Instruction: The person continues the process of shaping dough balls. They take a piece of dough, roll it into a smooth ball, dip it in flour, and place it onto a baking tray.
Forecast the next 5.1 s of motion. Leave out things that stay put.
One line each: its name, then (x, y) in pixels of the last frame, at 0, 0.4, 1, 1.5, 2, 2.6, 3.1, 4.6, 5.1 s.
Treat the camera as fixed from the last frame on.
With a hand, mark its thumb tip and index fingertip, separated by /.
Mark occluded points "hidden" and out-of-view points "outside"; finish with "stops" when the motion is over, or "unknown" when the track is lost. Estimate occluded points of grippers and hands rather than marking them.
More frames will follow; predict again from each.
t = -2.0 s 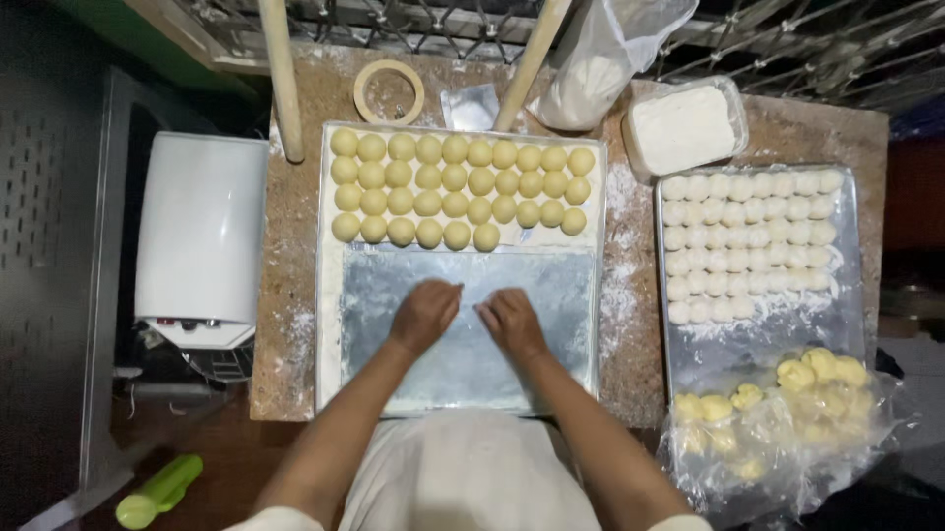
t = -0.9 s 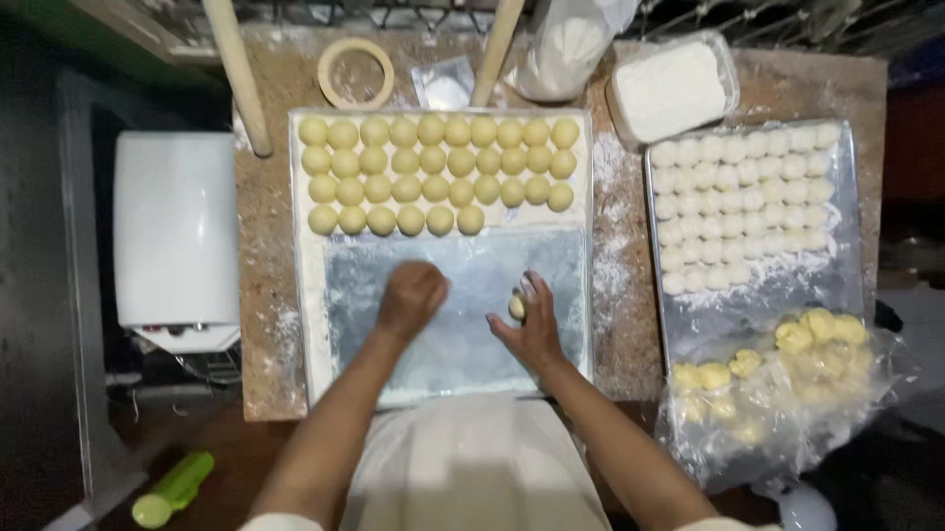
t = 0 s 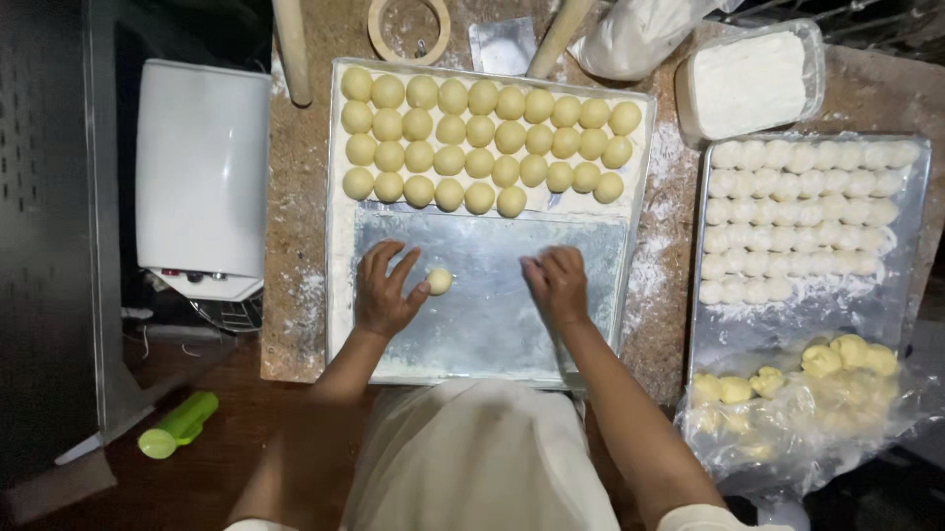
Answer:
left hand: (427, 279)/(415, 246) (432, 276)/(417, 246) (434, 274)/(418, 246) (468, 302)/(468, 298) (455, 261)/(447, 261) (391, 268)/(389, 248) (386, 269)/(385, 249) stops
right hand: (520, 265)/(530, 270) (529, 300)/(538, 304) (514, 309)/(548, 275) (530, 310)/(573, 277) (534, 309)/(575, 272) (427, 294)/(431, 266) (452, 309)/(445, 310) (717, 95)/(712, 79) (696, 99)/(700, 70)

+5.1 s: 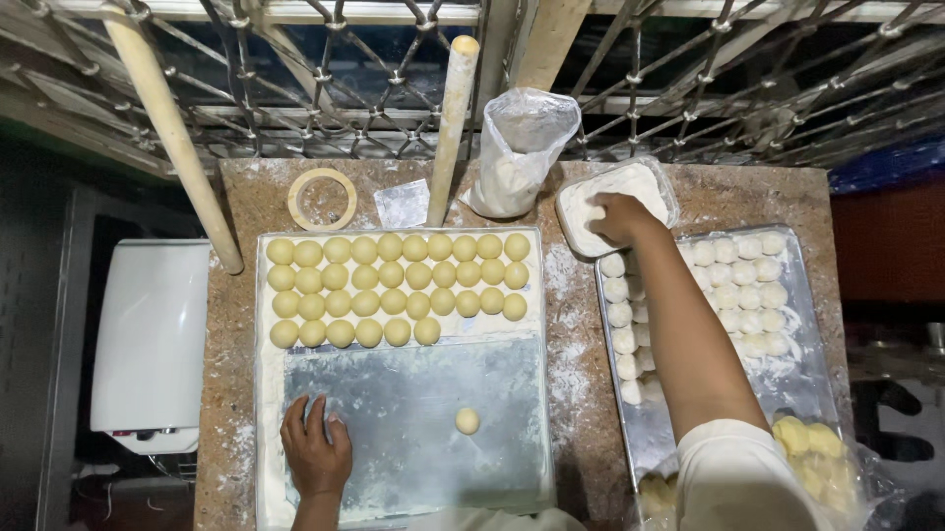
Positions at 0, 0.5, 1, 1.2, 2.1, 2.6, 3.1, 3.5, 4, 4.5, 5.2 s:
small dough ball: hidden (712, 323) (719, 371) stops
small dough ball: (467, 420) (467, 420) (467, 420) (467, 420) (520, 396) (630, 218) (614, 214) (609, 218) (780, 355) (740, 368) (740, 368)
clear plastic sheet: (834, 484) (834, 484) (834, 484) (834, 484) (834, 484) (834, 484) (834, 484) (834, 484) (834, 484) outside (753, 511)
right hand: (587, 226)/(589, 201) (713, 294)/(714, 284) (718, 385)/(736, 362) (722, 382)/(746, 366) (508, 409)/(508, 389) (633, 227)/(634, 216) (615, 220)/(611, 211) (610, 230)/(601, 210) (767, 362)/(791, 355) (747, 405)/(769, 392) (573, 490)/(578, 412)

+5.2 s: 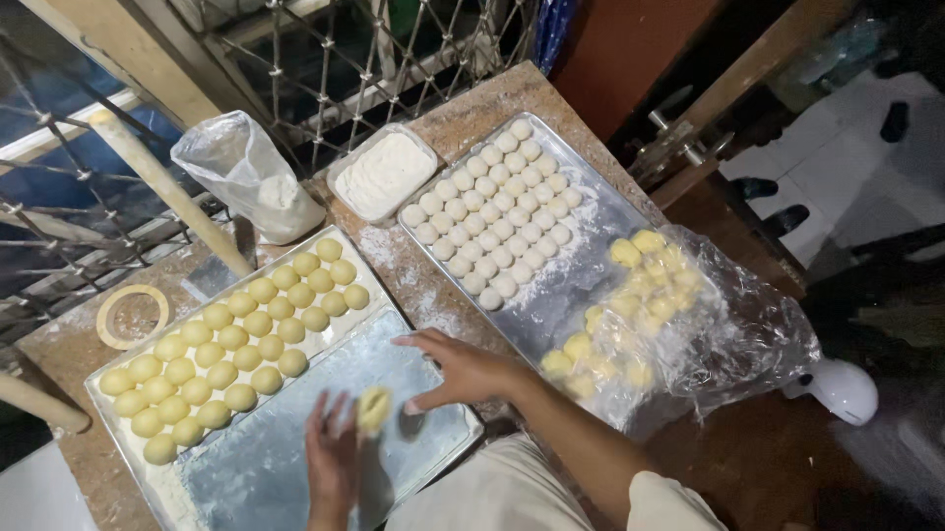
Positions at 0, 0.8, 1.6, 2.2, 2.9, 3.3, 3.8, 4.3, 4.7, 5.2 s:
small dough ball: (372, 409) (294, 461) (289, 477) hidden hidden hidden hidden hidden hidden hidden
small dough ball: (625, 252) (599, 248) hidden hidden hidden hidden hidden hidden hidden hidden
left hand: (313, 421)/(327, 402) (343, 486)/(315, 465) (339, 482)/(294, 463) (338, 460)/(325, 435) (284, 477)/(273, 464) (285, 466)/(279, 455) (279, 489)/(274, 479) (303, 490)/(303, 478) (294, 491)/(292, 478) (323, 457)/(322, 455)
right hand: (420, 395)/(405, 337) (605, 250)/(607, 236) (359, 449)/(346, 417) (351, 450)/(341, 426) (383, 408)/(370, 386) (379, 401)/(369, 381) (394, 400)/(378, 384) (399, 416)/(376, 405) (376, 421)/(376, 417) (339, 449)/(354, 446)

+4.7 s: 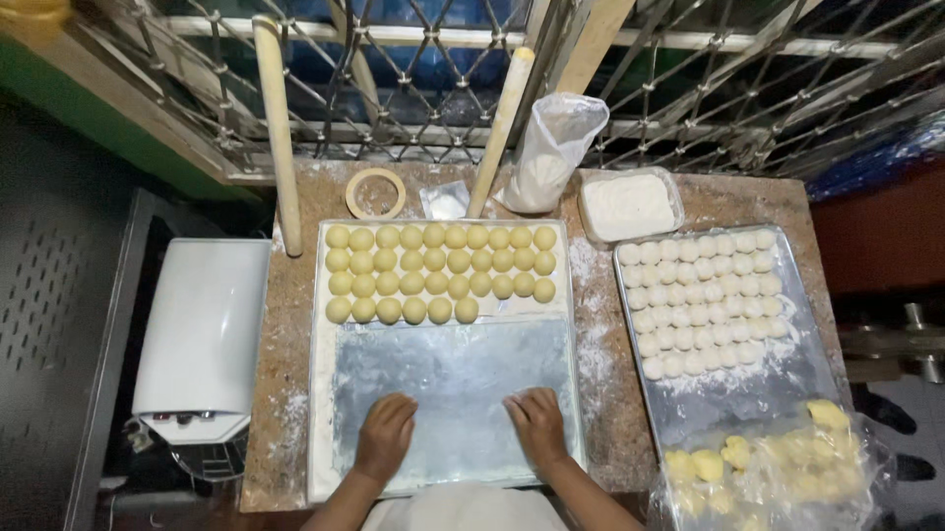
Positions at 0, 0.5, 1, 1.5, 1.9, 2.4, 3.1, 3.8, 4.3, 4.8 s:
left hand: (410, 414)/(416, 404) (445, 403)/(445, 401) (413, 380)/(409, 379) (447, 417)/(440, 417) (461, 399)/(455, 398) (404, 384)/(397, 366) (408, 394)/(400, 370) (457, 400)/(443, 369) (447, 381)/(445, 381) (434, 415)/(405, 364)
right hand: (505, 404)/(506, 401) (460, 406)/(473, 412) (495, 381)/(505, 387) (487, 405)/(494, 406) (492, 416)/(521, 382) (478, 362)/(484, 358) (467, 375)/(477, 376) (511, 402)/(538, 368) (486, 407)/(507, 381) (468, 388)/(478, 390)

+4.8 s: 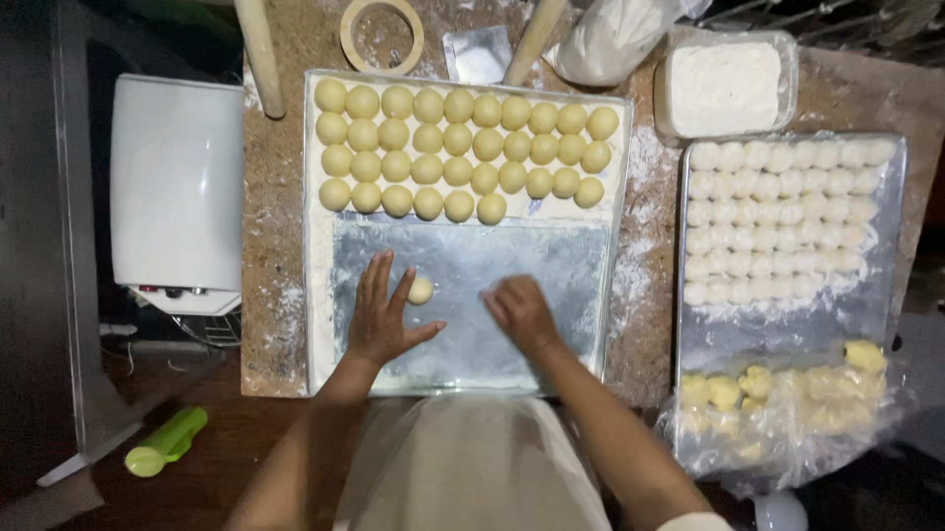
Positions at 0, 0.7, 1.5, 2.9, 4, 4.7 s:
small dough ball: hidden hidden (520, 288) (683, 84) (750, 147) (795, 288)
left hand: (443, 321)/(413, 266) (444, 315)/(419, 262) (437, 305)/(403, 258) (427, 304)/(389, 260) unknown
right hand: (482, 294)/(493, 297) (500, 290)/(505, 287) (507, 303)/(505, 285) (673, 104)/(679, 87) (778, 135)/(788, 122) (820, 290)/(843, 301)

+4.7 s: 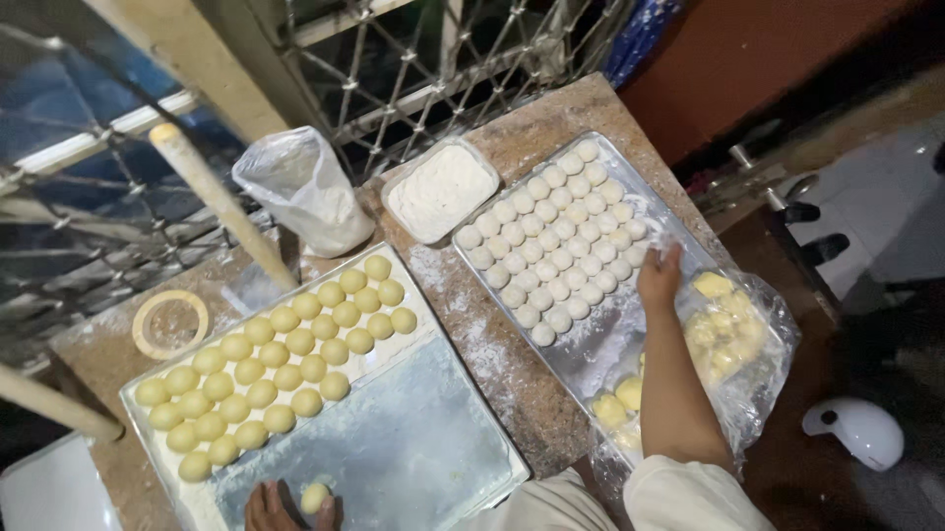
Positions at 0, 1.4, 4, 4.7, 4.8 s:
small dough ball: (314, 499) (428, 162) (653, 233) stops
yellow dough piece: hidden hidden (627, 272) (322, 480) (320, 490)
yellow dough piece: (608, 410) (608, 410) (608, 410) (594, 382) (599, 381)
left hand: (338, 505)/(272, 481) (354, 490)/(275, 470) (358, 463)/(298, 449) (340, 471)/(329, 466) (338, 478)/(331, 468)
right hand: (651, 247)/(677, 241) (424, 170)/(429, 147) (623, 286)/(624, 261) (597, 391)/(585, 370) (600, 384)/(595, 376)

